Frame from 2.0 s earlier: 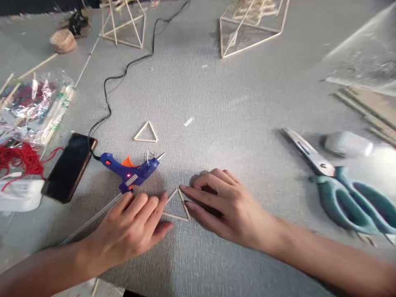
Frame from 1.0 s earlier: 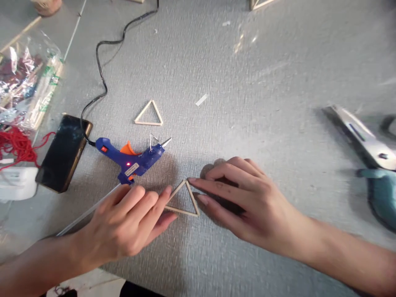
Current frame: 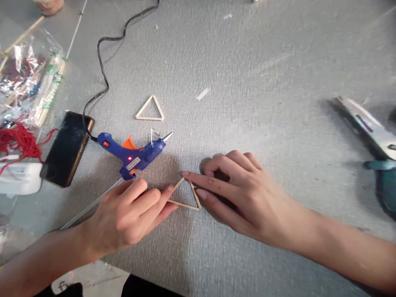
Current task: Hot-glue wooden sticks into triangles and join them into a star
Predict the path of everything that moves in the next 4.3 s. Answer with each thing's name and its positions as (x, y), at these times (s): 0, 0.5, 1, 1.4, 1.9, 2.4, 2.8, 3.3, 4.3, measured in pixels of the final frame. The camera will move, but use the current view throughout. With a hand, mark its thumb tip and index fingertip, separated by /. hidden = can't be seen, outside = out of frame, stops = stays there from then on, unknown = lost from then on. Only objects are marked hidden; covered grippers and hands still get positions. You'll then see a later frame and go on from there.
left hand: (166, 202)/(174, 186) (158, 217)/(163, 199) (161, 237)/(160, 202) (161, 238)/(163, 205) (164, 237)/(165, 204) (165, 239)/(165, 204) (166, 240)/(168, 207) (165, 241)/(166, 206) (168, 241)/(167, 204)

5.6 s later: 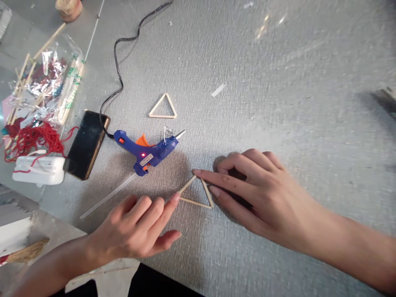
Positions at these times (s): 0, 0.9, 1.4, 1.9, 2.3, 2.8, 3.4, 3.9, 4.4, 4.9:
left hand: (178, 230)/(178, 195) (175, 228)/(179, 196) (171, 226)/(175, 195) (171, 224)/(178, 195) (170, 236)/(168, 193) (197, 252)/(176, 199) (194, 246)/(179, 198) (188, 254)/(178, 213) (183, 245)/(180, 229) (182, 243)/(180, 232)
right hand: (218, 187)/(196, 174) (217, 187)/(197, 174) (217, 187)/(197, 174) (217, 187)/(197, 173) (218, 187)/(196, 174) (217, 187)/(196, 174) (218, 187)/(196, 174) (218, 189)/(201, 168) (185, 202)/(179, 191) (185, 196)/(177, 192)

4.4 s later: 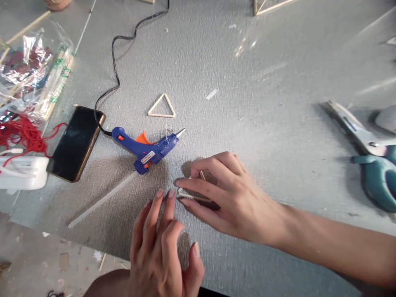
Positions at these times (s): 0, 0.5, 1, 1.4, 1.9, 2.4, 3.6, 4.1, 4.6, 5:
left hand: (187, 242)/(183, 225) (186, 240)/(183, 229) (185, 240)/(186, 232) (184, 240)/(186, 232) (182, 239)/(187, 237) (182, 241)/(184, 240) (182, 241)/(184, 239) (184, 237)/(186, 236) (185, 238)/(187, 243) (186, 244)/(187, 254)
right hand: (188, 198)/(181, 187) (187, 192)/(180, 188) (188, 192)/(180, 186) (191, 192)/(182, 188) (190, 190)/(183, 193) (190, 191)/(180, 191) (189, 193)/(180, 188) (205, 201)/(202, 164) (202, 203)/(197, 171) (200, 211)/(194, 177)

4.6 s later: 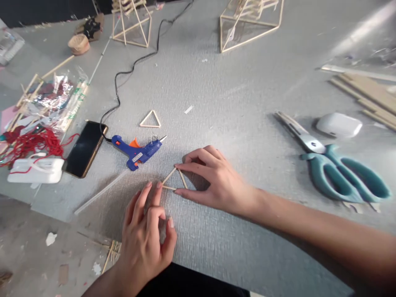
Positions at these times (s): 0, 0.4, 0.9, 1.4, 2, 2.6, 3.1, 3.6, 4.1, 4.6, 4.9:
left hand: (166, 221)/(166, 223) (165, 225)/(164, 229) (164, 229)/(160, 236) (163, 230)/(163, 233) (169, 235)/(170, 232) (175, 237)/(177, 232) (167, 236)/(166, 218) (155, 218)/(160, 193) stops
right hand: (177, 192)/(175, 168) (176, 197)/(173, 172) (175, 199)/(172, 173) (175, 196)/(172, 170) (171, 196)/(163, 173) (165, 192)/(160, 187) (165, 193)/(160, 185) (166, 191)/(162, 186) (167, 185)/(162, 185) stops

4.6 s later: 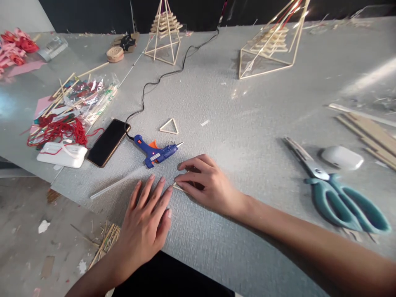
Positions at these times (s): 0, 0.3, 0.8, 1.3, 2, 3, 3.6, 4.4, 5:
larger wooden stick triangle: (185, 183) (185, 183) (185, 183) (185, 183) (185, 183) (185, 183) (185, 183) (206, 223) (212, 240)
left hand: (165, 211)/(174, 188) (166, 211)/(174, 188) (166, 213)/(172, 188) (166, 213)/(173, 189) (166, 212)/(172, 191) (165, 213)/(176, 196) (170, 213)/(177, 195) (195, 219)/(201, 209) (199, 226)/(210, 230)
right hand: (180, 182)/(176, 184) (181, 182)/(176, 184) (178, 187)/(174, 184) (177, 188)/(175, 184) (176, 188)/(173, 185) (178, 194)/(177, 192) (199, 190)/(192, 184) (219, 219)/(216, 217) (219, 236)/(215, 235)

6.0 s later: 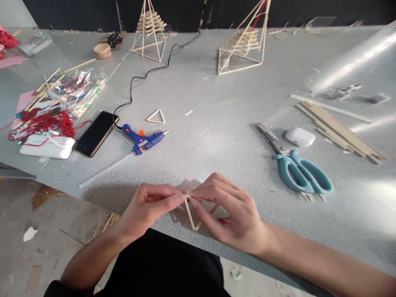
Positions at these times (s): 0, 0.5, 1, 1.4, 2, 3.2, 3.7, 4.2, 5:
larger wooden stick triangle: (196, 210) (195, 208) (194, 205) (196, 205) (194, 203) (191, 208) (191, 206) (192, 198) (204, 198)
left hand: (183, 198)/(191, 203) (184, 197)/(191, 201) (185, 197)/(190, 193) (184, 197)/(190, 196) (183, 197)/(190, 195) (183, 208)/(191, 209) (178, 207)/(188, 201) (174, 215)/(184, 202) (180, 219)/(189, 222)
right hand: (195, 201)/(188, 198) (194, 200)/(188, 197) (194, 199)/(190, 193) (194, 200)/(191, 193) (194, 199)/(192, 195) (202, 213)/(192, 204) (198, 211)/(189, 202) (207, 212)/(196, 211) (211, 221)/(199, 216)

